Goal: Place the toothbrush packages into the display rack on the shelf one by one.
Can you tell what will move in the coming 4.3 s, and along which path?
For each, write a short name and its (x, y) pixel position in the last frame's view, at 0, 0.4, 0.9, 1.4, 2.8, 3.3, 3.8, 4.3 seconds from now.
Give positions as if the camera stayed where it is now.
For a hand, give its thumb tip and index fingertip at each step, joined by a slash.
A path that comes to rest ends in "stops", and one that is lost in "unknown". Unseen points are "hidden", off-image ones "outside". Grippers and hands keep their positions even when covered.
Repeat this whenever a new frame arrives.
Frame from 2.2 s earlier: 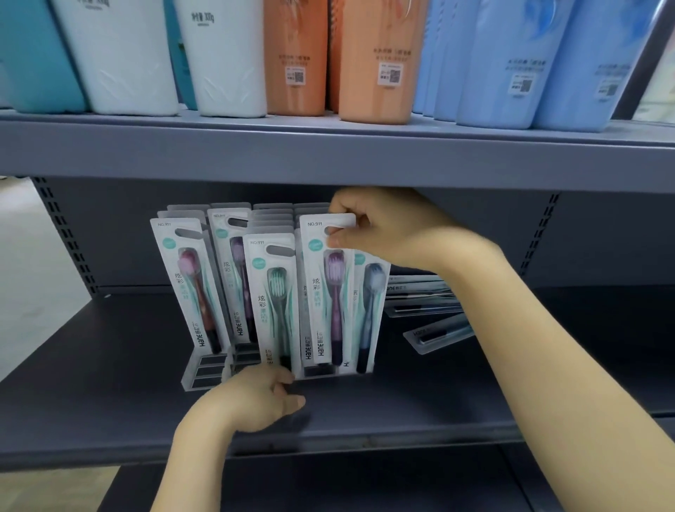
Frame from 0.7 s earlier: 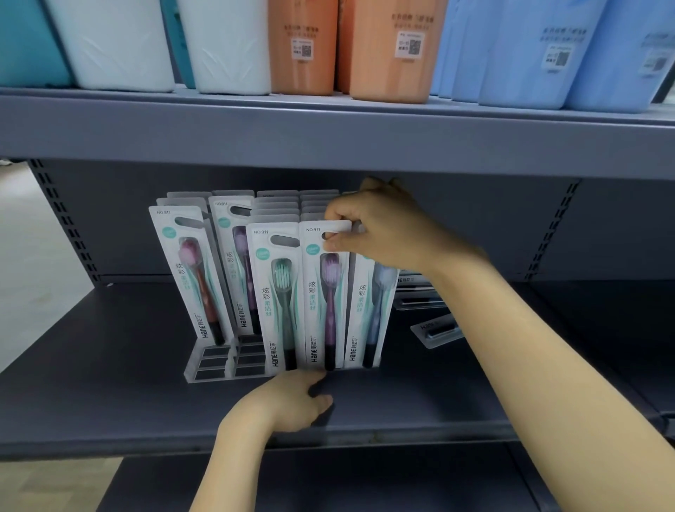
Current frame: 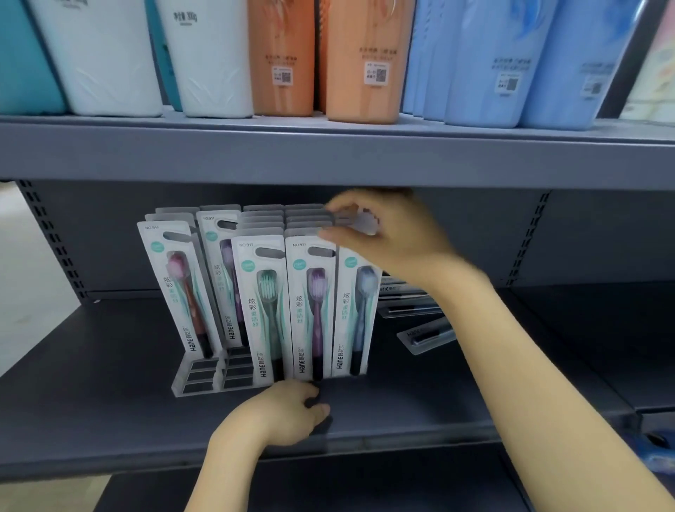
blue toothbrush package: (430, 336) (430, 336) (469, 325) (470, 325) (475, 322) (473, 326) (462, 334) (470, 317)
pink toothbrush package: hidden (416, 296) (416, 296) (430, 297) (434, 331) (422, 330) (419, 313) (429, 318)
left hand: (330, 403)/(321, 393) (433, 386)/(424, 391) (445, 309)/(436, 275) (441, 318)/(427, 290) (449, 337)/(441, 313) (447, 343)/(419, 328) (429, 328)/(421, 319) (452, 326)/(448, 324)
right hand: (318, 227)/(323, 214) (458, 292)/(456, 314) (468, 338)/(457, 351) (474, 337)/(473, 347) (468, 349)/(463, 351) (478, 341)/(463, 347) (471, 320)/(472, 323) (447, 323)/(440, 318)

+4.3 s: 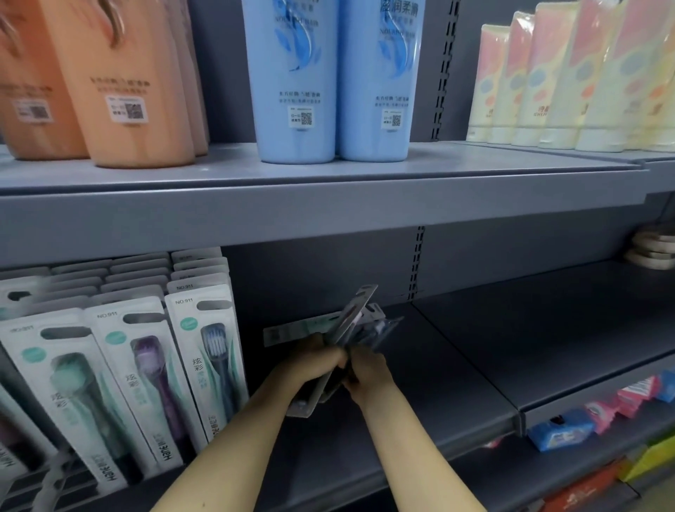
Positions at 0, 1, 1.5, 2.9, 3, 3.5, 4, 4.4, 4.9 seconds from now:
blue toothbrush package: (364, 346) (381, 361) (402, 345) outside outside outside outside outside outside
blue toothbrush package: hidden (367, 355) (374, 320) outside outside outside outside stops
blue toothbrush package: hidden hidden (361, 340) outside outside outside outside stops
pink toothbrush package: (332, 350) (342, 360) (347, 354) (36, 466) (7, 468) outside outside stops
left hand: (345, 361)/(345, 358) (363, 374)/(363, 378) (374, 385)/(367, 346) outside outside outside outside outside outside
right hand: (345, 356)/(337, 352) (358, 365)/(367, 362) (365, 370)/(362, 344) outside outside outside outside outside outside

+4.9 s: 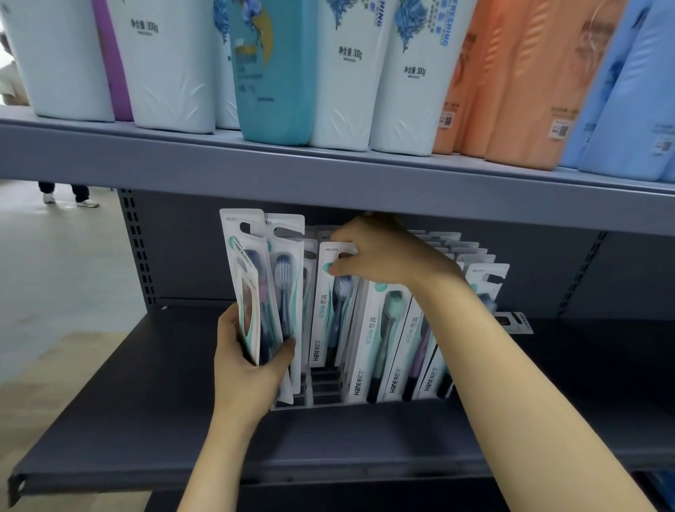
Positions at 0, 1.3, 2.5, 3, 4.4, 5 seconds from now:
blue toothbrush package: (287, 304) (305, 316) (334, 307) (338, 315) hidden hidden
blue toothbrush package: (264, 304) (283, 317) (270, 314) (275, 316) (330, 318) (330, 318)
pink toothbrush package: (252, 319) (270, 326) (258, 324) (262, 323) (259, 342) (278, 331)
left hand: (290, 341)/(259, 302) (309, 356)/(281, 314) (296, 347)/(273, 307) (300, 349)/(275, 306) (276, 324)/(289, 344) (292, 331)/(281, 363)
right hand: (329, 266)/(358, 261) (314, 221)/(311, 223) (335, 264)/(349, 255) (339, 274)/(357, 268) (326, 268)/(322, 251) (340, 277)/(326, 254)

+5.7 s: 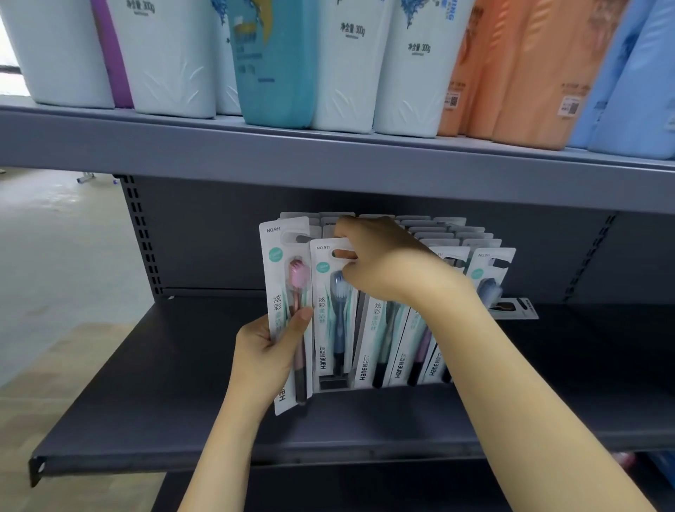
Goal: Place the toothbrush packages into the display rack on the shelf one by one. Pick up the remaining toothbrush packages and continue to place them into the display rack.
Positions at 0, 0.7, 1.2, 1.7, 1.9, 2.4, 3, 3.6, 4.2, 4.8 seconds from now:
blue toothbrush package: (335, 308) (344, 307) (349, 348) hidden hidden hidden hidden hidden hidden hidden
pink toothbrush package: (291, 314) (302, 309) (335, 311) (348, 308) (347, 307) (344, 317) (342, 325) stops
pink toothbrush package: (510, 309) (510, 309) (510, 309) (510, 309) (510, 309) (510, 309) (510, 309) (510, 309) (484, 308) (528, 307)
left hand: (306, 305)/(301, 329) (318, 313)/(309, 335) (349, 314)/(346, 335) (328, 343)/(330, 339) (324, 344)/(329, 339) (322, 354)/(326, 357) (342, 346)/(333, 328) (540, 366)/(549, 357) (483, 331)/(482, 297) (512, 312)/(511, 312)
right hand: (346, 265)/(328, 238) (363, 235)/(353, 239) (323, 263)/(316, 234) (330, 252)/(362, 252) (329, 247)/(367, 253) (330, 255)/(336, 236) (367, 268)/(369, 259) (546, 327)/(541, 324) (545, 365)/(539, 355) (542, 360)/(534, 346)

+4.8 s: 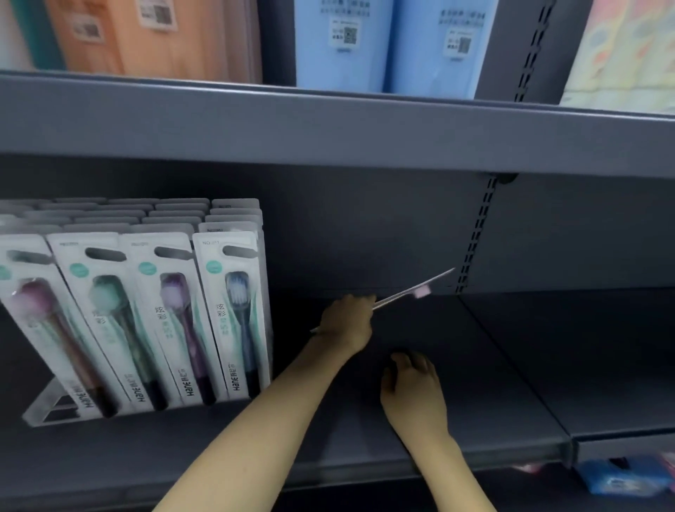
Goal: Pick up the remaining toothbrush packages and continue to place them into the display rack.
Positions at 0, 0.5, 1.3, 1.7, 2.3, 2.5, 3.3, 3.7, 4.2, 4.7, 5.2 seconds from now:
pink toothbrush package: (382, 302) (390, 298) (37, 350) outside outside (1, 303) (1, 305) (4, 312) outside stops
left hand: (364, 308)/(368, 308) (348, 346)/(349, 353) (74, 411)/(42, 429) outside (28, 344)/(29, 355) (36, 341)/(31, 352) (37, 340)/(24, 360) (46, 347)/(16, 369) outside (65, 295)/(50, 280) (197, 335)/(198, 334)
right hand: (392, 363)/(394, 346) (431, 275)/(388, 299) outside outside outside outside outside outside outside (125, 278)/(99, 265) (262, 340)/(263, 333)

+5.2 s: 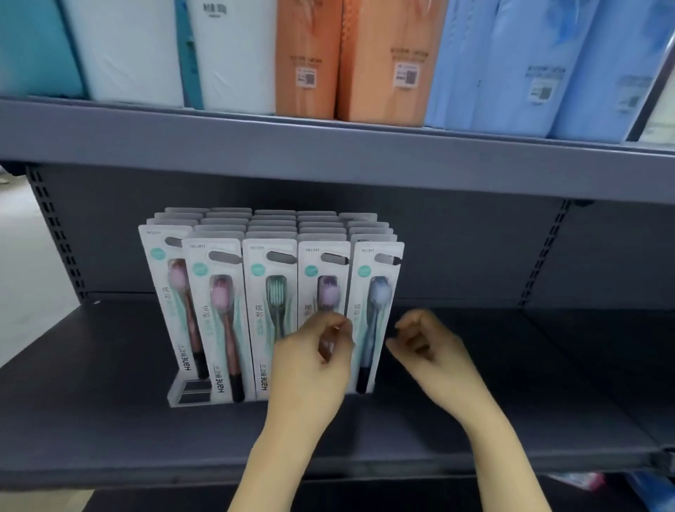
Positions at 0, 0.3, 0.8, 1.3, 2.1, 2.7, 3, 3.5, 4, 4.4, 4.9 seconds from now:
blue toothbrush package: hidden hidden hidden hidden (391, 279) (401, 285) (379, 281) (380, 286) (377, 291) hidden hidden
left hand: (345, 331)/(360, 329) (348, 328)/(364, 317) (361, 251)/(364, 238) (353, 258)/(365, 238) (362, 262)/(366, 239) (366, 257)/(369, 236) (364, 248)/(359, 209) (364, 239)/(369, 217) (367, 245)/(366, 237) (367, 244)/(367, 243) (370, 253)/(368, 239)
right hand: (387, 339)/(392, 332) (374, 352)/(380, 343) (381, 319)/(371, 318) (377, 322)/(368, 324) (404, 297)/(398, 308) (409, 305)/(401, 315) (384, 313)/(374, 322) (383, 316)/(367, 320) (379, 323)/(364, 328) (382, 311)/(379, 302) (399, 286)/(393, 294)

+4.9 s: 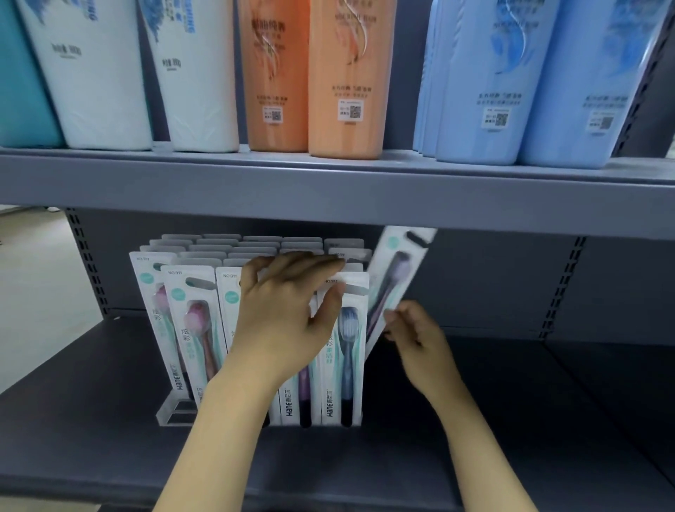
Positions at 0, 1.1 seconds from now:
purple toothbrush package: (390, 290) (426, 346)
left hand: (339, 282)/(343, 267) (464, 366)/(437, 359)
right hand: (385, 314)/(379, 322) (430, 375)/(426, 377)

